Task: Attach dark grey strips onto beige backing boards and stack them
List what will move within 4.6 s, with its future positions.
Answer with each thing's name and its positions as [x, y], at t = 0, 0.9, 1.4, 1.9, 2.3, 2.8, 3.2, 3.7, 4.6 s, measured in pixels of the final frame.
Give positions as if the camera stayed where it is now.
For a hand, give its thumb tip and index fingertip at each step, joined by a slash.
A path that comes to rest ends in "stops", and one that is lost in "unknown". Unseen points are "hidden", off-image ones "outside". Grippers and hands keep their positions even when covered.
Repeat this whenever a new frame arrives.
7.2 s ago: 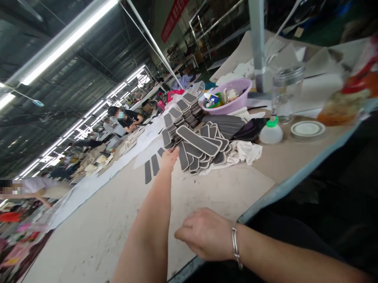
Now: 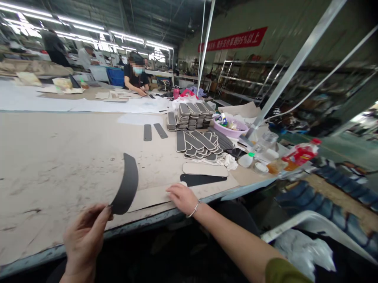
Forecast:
dark grey strip: [128, 185] [156, 204] [159, 195] [161, 194] stops
beige backing board: [151, 197] [160, 200] stops
left hand: [112, 209]/[106, 206] [120, 206]/[120, 206] [134, 192]/[127, 199] [131, 193]/[128, 200] [131, 190]/[130, 195] [134, 188]/[131, 194] [134, 189]/[130, 194] [134, 189]/[130, 194] [134, 195]/[129, 190]
right hand: [170, 194]/[167, 192] [189, 186]/[188, 188] [185, 183]/[187, 180] [185, 183]/[187, 182] stops

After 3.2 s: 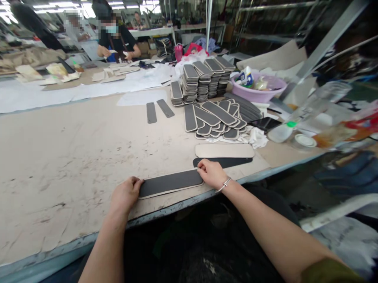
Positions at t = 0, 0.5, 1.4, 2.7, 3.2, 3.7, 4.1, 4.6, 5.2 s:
dark grey strip: [171, 182] [171, 183] [176, 182] [173, 181] [174, 180] [178, 176] [170, 176] stops
beige backing board: [171, 190] [171, 190] [173, 190] [165, 198] [166, 197] [174, 190] [172, 186] [174, 186] [175, 186]
left hand: [142, 181]/[140, 185] [142, 181]/[140, 185] [143, 188]/[137, 182] [143, 191]/[139, 184] [146, 194]/[140, 186] [136, 196]/[132, 186] [141, 188]/[136, 186] [141, 188]/[135, 188] [150, 187]/[153, 187]

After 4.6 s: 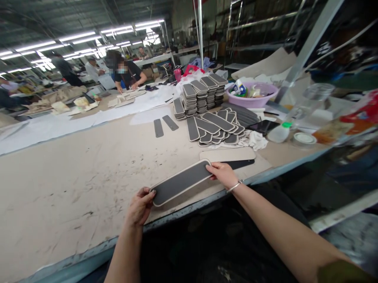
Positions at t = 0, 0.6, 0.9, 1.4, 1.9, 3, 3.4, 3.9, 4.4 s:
dark grey strip: [181, 182] [181, 184] [183, 186] [203, 146] [218, 116] stops
beige backing board: [183, 190] [184, 191] [186, 192] [207, 149] [222, 118] stops
dark grey strip: [158, 128] [158, 128] [158, 128] [158, 128] [158, 128] [158, 128] [158, 128] [159, 127] [163, 142]
beige backing board: [227, 155] [227, 155] [227, 155] [227, 155] [227, 155] [176, 193] [176, 199] stops
left hand: [156, 192]/[151, 193] [163, 191]/[165, 192] [167, 194]/[170, 194] unknown
right hand: [206, 166]/[206, 170] [210, 161]/[208, 167] [214, 158]/[220, 169] [213, 157]/[208, 160] [203, 181]/[200, 179] [200, 192]/[194, 179] [197, 192]/[192, 184] [195, 192]/[190, 187] [207, 164]/[204, 158]

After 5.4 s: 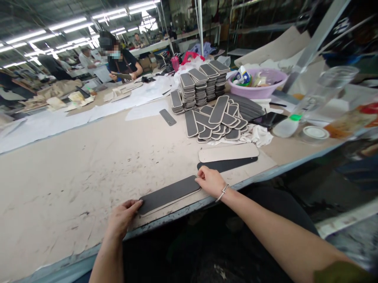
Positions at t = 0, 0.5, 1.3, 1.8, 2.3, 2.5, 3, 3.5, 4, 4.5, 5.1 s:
dark grey strip: [169, 194] [171, 193] [171, 193] [171, 193] [172, 192] [172, 193] [170, 193] [171, 193] [169, 194] [170, 192] [176, 191]
beige backing board: [171, 206] [171, 206] [171, 206] [171, 206] [171, 206] [171, 206] [171, 206] [171, 206] [171, 206] [171, 206] [178, 198]
left hand: [144, 200]/[141, 206] [143, 202]/[140, 209] [143, 201]/[141, 204] [143, 199]/[140, 205] [145, 198]/[140, 203] [138, 197]/[129, 196] [144, 200]/[139, 196] [144, 199]/[142, 196] [142, 200]/[140, 196] [147, 198]/[145, 195] [147, 201]/[144, 198]
right hand: [198, 179]/[200, 177] [197, 179]/[199, 178] [198, 181]/[198, 179] [199, 181]/[198, 179] [200, 181]/[198, 179] [200, 181]/[198, 179] [200, 180]/[198, 176] [198, 178]/[201, 173] [199, 180]/[199, 176] [180, 209]/[179, 184] [199, 178]/[200, 165]

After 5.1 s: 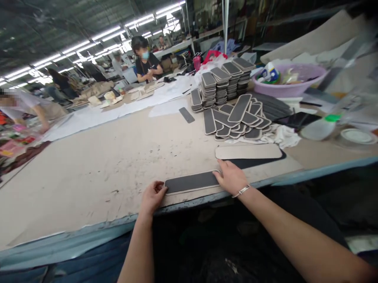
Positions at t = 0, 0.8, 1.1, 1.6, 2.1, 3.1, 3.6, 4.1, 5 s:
dark grey strip: [192, 182] [191, 183] [193, 182] [194, 182] [191, 183] [201, 196] [202, 196] [206, 198] [196, 193]
beige backing board: [193, 189] [192, 190] [194, 189] [195, 189] [192, 190] [198, 203] [196, 201] [200, 203] [193, 201]
left hand: [165, 188]/[163, 185] [167, 188]/[163, 184] [168, 188]/[166, 180] [167, 190]/[169, 181] [173, 186]/[165, 179] [176, 169]/[176, 162] [185, 170]/[192, 164] [197, 177]/[194, 166] [175, 170]/[178, 166]
right hand: [215, 172]/[217, 160] [219, 175]/[219, 162] [219, 175]/[220, 162] [220, 175]/[219, 166] [214, 179]/[217, 174] [201, 188]/[203, 193] [200, 186]/[200, 184] [201, 186]/[202, 183] [198, 191]/[203, 196]

